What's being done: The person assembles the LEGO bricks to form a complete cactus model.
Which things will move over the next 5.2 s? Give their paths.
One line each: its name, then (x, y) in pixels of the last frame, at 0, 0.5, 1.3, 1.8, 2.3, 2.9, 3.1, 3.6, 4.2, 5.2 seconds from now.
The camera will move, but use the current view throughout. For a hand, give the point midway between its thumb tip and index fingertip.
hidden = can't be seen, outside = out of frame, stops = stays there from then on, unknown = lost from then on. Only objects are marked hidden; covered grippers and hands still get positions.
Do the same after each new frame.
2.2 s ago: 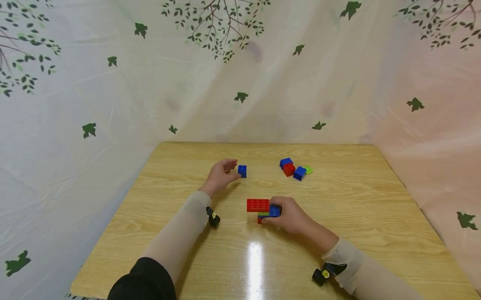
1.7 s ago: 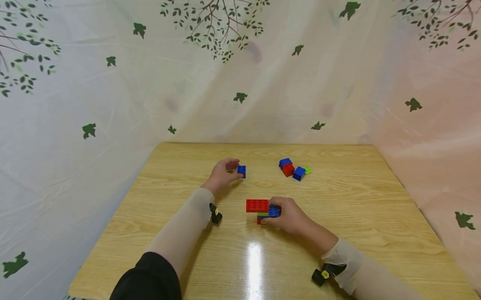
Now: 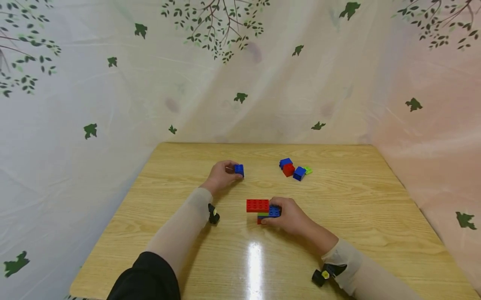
blue square LEGO brick: (238, 170) (238, 170) (236, 174) (238, 179) (241, 182) (243, 186) (244, 188) (245, 193) (246, 197) (246, 199)
left hand: (241, 171) (240, 171) (240, 176) (242, 181) (245, 185) (248, 188) (248, 190) (250, 196) (250, 200) (250, 204)

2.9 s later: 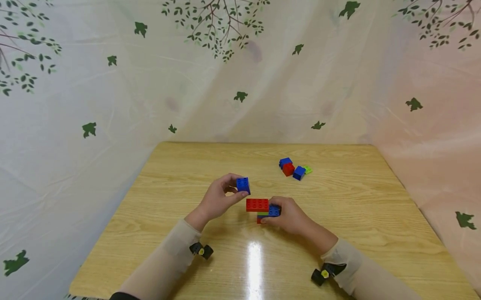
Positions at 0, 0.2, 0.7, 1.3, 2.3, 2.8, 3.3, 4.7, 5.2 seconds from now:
blue square LEGO brick: (243, 185) (243, 187) (245, 192) (245, 196) (245, 198) (246, 197) (245, 195) (247, 180) (248, 180)
red, green and blue LEGO cactus assembly: (262, 210) (262, 210) (263, 210) (262, 210) (262, 210) (263, 209) (262, 207) (256, 200) (256, 202)
left hand: (247, 187) (248, 189) (249, 195) (250, 199) (250, 203) (251, 199) (251, 203) (258, 206) (256, 209)
right hand: (264, 216) (263, 215) (262, 215) (263, 215) (263, 215) (263, 215) (262, 212) (258, 210) (280, 193)

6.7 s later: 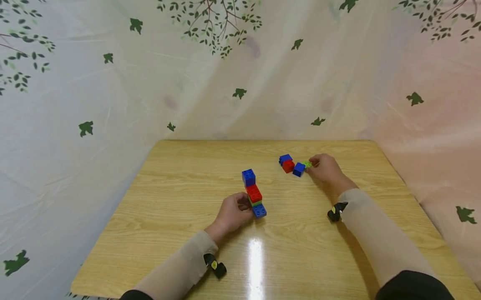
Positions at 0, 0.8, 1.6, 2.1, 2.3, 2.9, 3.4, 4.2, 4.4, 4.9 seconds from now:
lime green LEGO brick: (307, 165) (307, 163) (312, 166) (308, 170) (302, 175) (290, 184) (283, 191) (267, 206) (264, 208) (260, 210)
right hand: (308, 166) (309, 164) (314, 165) (310, 170) (304, 176) (291, 185) (284, 192) (269, 207) (266, 209) (263, 211)

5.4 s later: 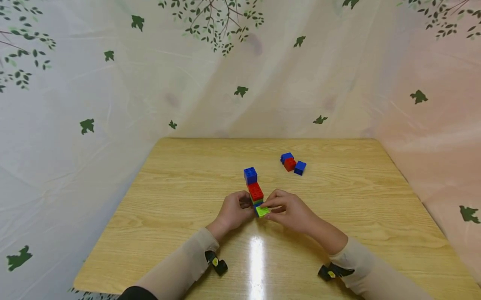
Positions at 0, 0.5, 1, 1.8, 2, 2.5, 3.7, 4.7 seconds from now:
right hand: (264, 213) (263, 214) (264, 215) (264, 213) (267, 209) (282, 184) (301, 170) (305, 164)

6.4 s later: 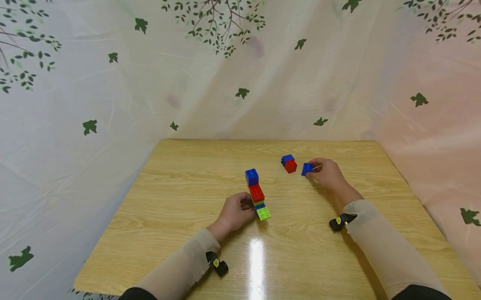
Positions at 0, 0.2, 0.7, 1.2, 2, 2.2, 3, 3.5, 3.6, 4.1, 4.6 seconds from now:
blue square LEGO brick: (307, 169) (307, 169) (305, 170) (304, 172) (297, 177) (294, 179) (286, 188) (281, 193) (279, 195) (275, 199) (268, 206)
right hand: (308, 170) (308, 170) (306, 169) (305, 172) (298, 178) (294, 180) (287, 188) (282, 192) (280, 194) (276, 200) (270, 205)

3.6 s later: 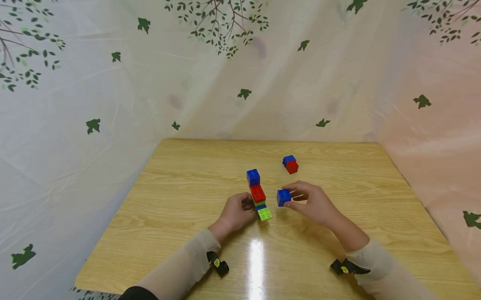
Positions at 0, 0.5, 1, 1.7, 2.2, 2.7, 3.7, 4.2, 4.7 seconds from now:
blue square LEGO brick: (283, 197) (280, 202) (273, 209) (268, 214) stops
right hand: (284, 196) (280, 203) (274, 208) (268, 213) (267, 216) (267, 216) (267, 214) (268, 214) (278, 204)

